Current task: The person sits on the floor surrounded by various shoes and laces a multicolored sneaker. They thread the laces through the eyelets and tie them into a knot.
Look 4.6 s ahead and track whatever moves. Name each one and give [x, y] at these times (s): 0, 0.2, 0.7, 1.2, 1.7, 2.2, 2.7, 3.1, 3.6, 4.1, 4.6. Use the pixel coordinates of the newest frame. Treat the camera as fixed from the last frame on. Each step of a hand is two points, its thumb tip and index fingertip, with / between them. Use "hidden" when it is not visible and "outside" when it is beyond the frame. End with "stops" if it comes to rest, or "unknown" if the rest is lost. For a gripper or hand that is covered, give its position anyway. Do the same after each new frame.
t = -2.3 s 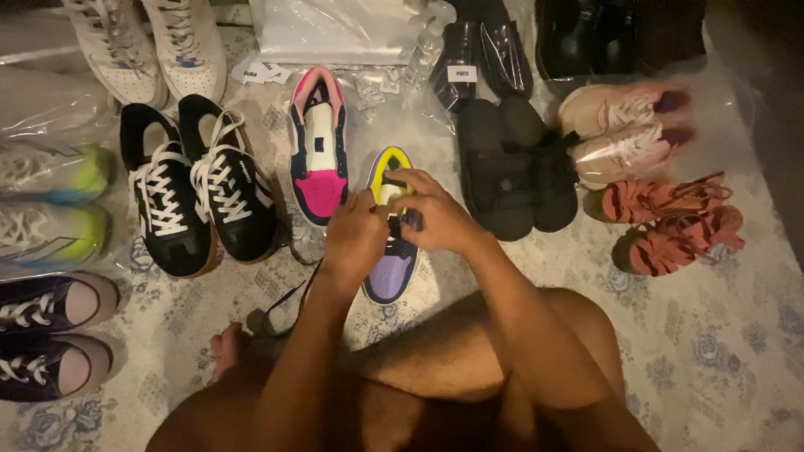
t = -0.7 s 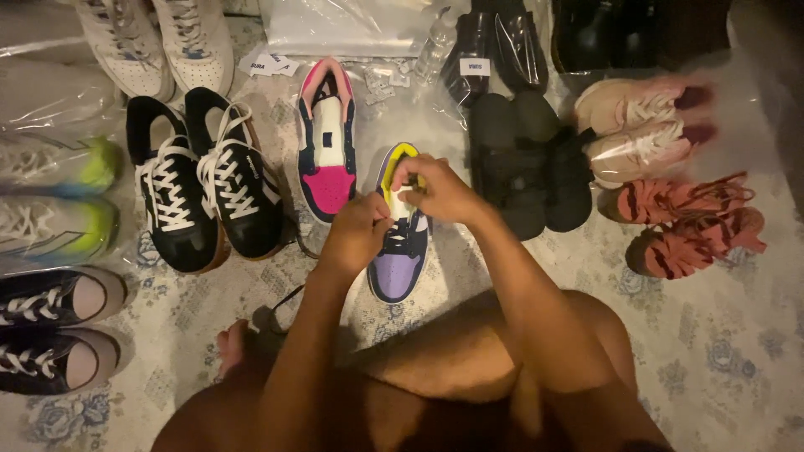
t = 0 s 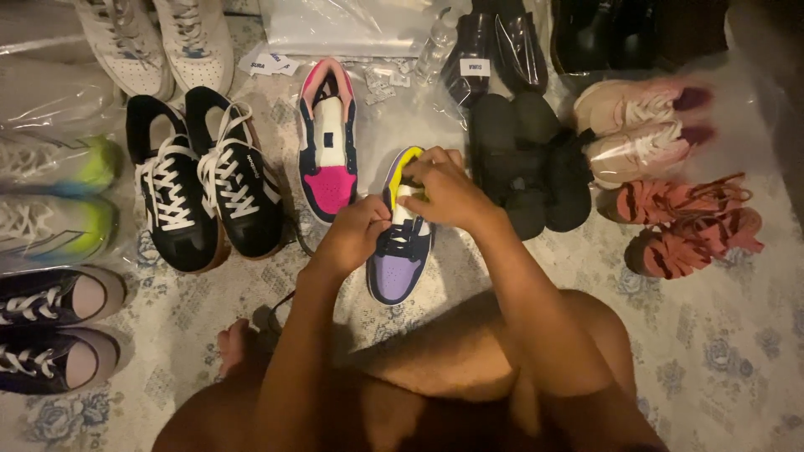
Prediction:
left hand: [387, 223]/[385, 216] [386, 219]/[387, 213] [386, 224]/[389, 214] [376, 236]/[378, 238] [379, 220]/[377, 229] [357, 212]/[358, 216] [349, 206]/[346, 197] [388, 208]/[388, 201] [379, 212]/[377, 205] [366, 213]/[364, 224] [410, 242]/[423, 217]
right hand: [407, 203]/[408, 180] [408, 198]/[411, 191] [397, 193]/[403, 195] [412, 203]/[413, 190] [409, 206]/[395, 184] [398, 226]/[396, 227] [388, 227]/[384, 227] [389, 212]/[386, 214] [467, 266]/[464, 279] [485, 360]/[462, 352] [425, 229]/[447, 222]

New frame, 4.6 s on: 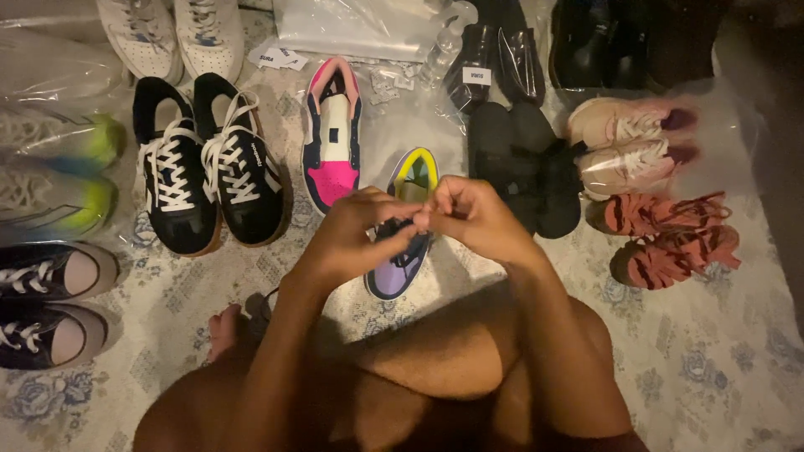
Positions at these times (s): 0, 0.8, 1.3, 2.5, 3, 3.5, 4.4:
left hand: [408, 233]/[423, 210] [361, 199]/[364, 196] [361, 203]/[365, 199] [381, 215]/[386, 206] [389, 215]/[388, 205] [392, 191]/[378, 187] [353, 178]/[366, 187]
right hand: [423, 223]/[444, 216] [463, 285]/[466, 272] [490, 343]/[475, 317] [443, 248]/[425, 241] [404, 224]/[394, 223] [410, 225]/[398, 222] [455, 250]/[448, 247]

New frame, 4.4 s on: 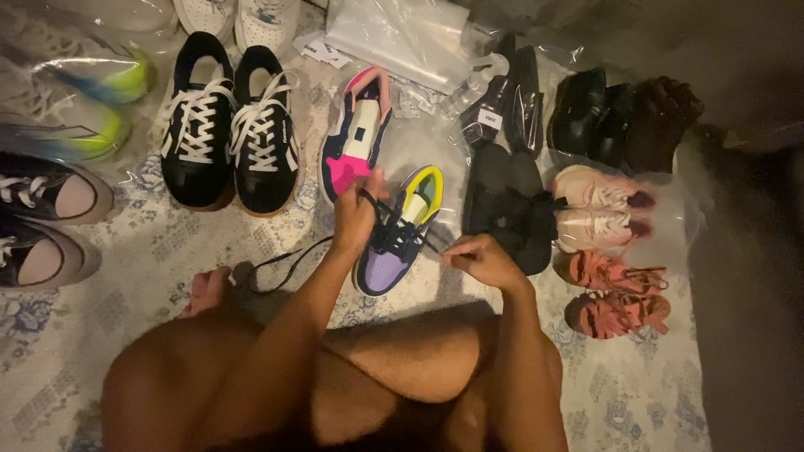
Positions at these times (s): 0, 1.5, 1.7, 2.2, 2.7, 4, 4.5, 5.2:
left hand: [380, 173]/[386, 185] [383, 177]/[378, 167] [383, 176]/[378, 168] [385, 189]/[388, 182] [387, 200]/[397, 198] [394, 231]/[418, 201] [394, 212]/[419, 204] [406, 266]/[421, 195]
right hand: [447, 261]/[441, 257] [412, 221]/[412, 221] [418, 225]/[413, 224] [427, 271]/[425, 277] [458, 284]/[462, 282] [423, 239]/[418, 238] [449, 274]/[448, 278] [410, 227]/[408, 221]

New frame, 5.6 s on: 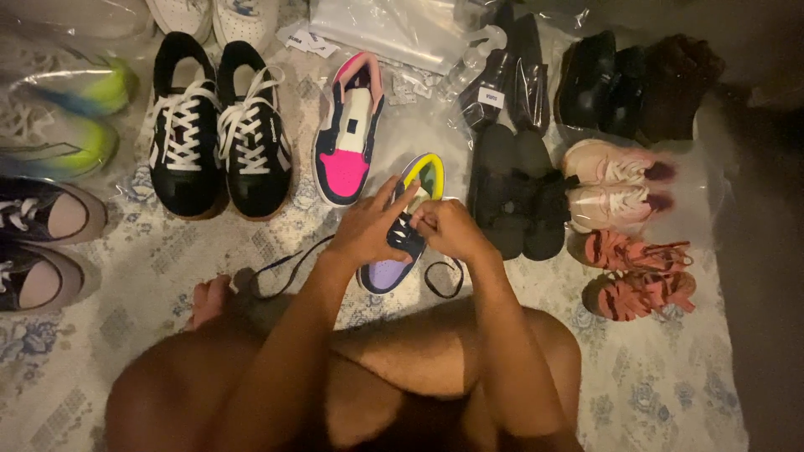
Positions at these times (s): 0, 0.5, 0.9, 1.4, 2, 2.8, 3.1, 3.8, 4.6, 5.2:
black shoelace: [401, 232] [403, 230] [402, 230] [402, 232] [403, 233] [403, 232] [405, 231] [397, 228] [308, 239] [389, 243]
left hand: [407, 259]/[418, 182] [406, 262]/[414, 180] [408, 265]/[401, 178] [409, 263]/[399, 180] [412, 258]/[395, 180] [411, 256]/[399, 182] [414, 258]/[399, 180] [403, 244]/[384, 219] [375, 231]/[366, 231] [404, 231]/[402, 234]
right hand: [418, 223]/[416, 225] [434, 189]/[428, 184] [418, 200]/[418, 187] [409, 196]/[407, 181] [410, 224]/[416, 219] [415, 220]/[417, 219] [416, 213]/[419, 210] [405, 167]/[410, 187] [300, 258]/[293, 228] [407, 226]/[402, 214]

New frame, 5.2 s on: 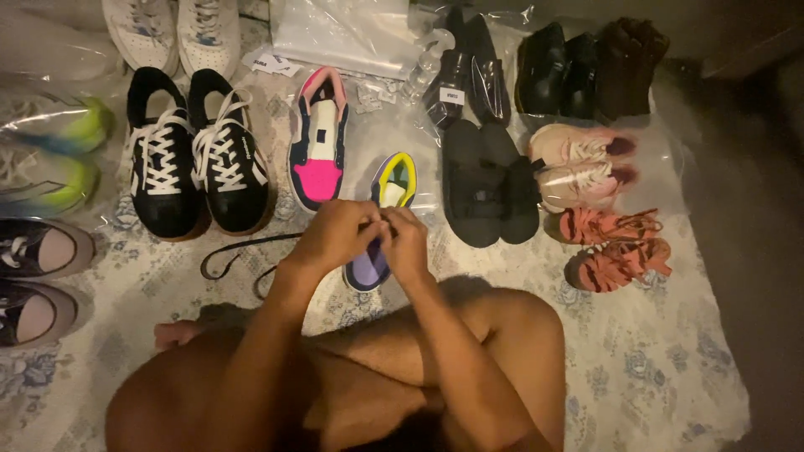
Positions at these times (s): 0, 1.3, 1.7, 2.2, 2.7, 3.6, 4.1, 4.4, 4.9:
black shoelace: [367, 239] [386, 225] [377, 222] [371, 231] [372, 233] [370, 230] [376, 229] stops
left hand: [378, 225]/[376, 228] [375, 242]/[362, 257] [329, 235]/[315, 254] [379, 209]/[381, 183] [399, 215]/[394, 202] [366, 211]/[373, 208] [366, 226]/[368, 231] [361, 230]/[361, 231] [363, 222]/[361, 226]
right hand: [383, 222]/[377, 211] [447, 172]/[437, 173] [489, 174]/[476, 172] [419, 181]/[413, 182] [393, 193]/[387, 197] [396, 180]/[397, 170] [391, 202]/[395, 190] [380, 200]/[381, 187] [382, 194]/[384, 189]

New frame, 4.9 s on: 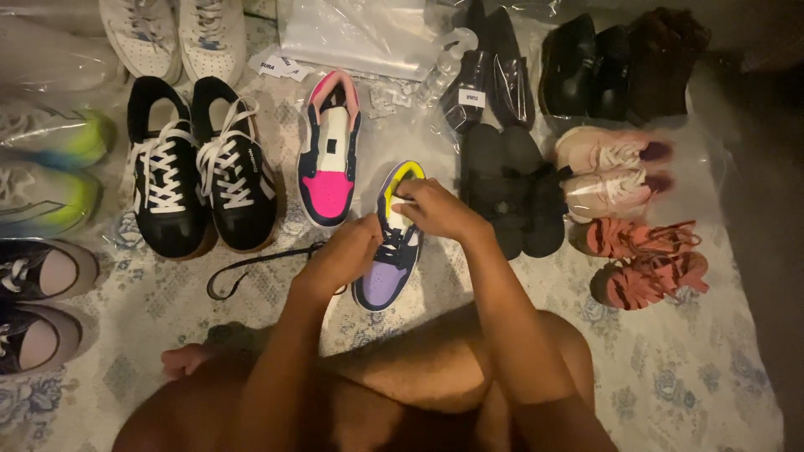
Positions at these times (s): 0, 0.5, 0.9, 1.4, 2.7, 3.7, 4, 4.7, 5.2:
left hand: [375, 239]/[372, 244] [377, 234]/[373, 239] [374, 235]/[374, 240] [376, 226]/[379, 227] [383, 237]/[382, 242] [381, 233]/[384, 231] [377, 231]/[377, 231] [380, 228]/[384, 231] [381, 227]/[385, 230]

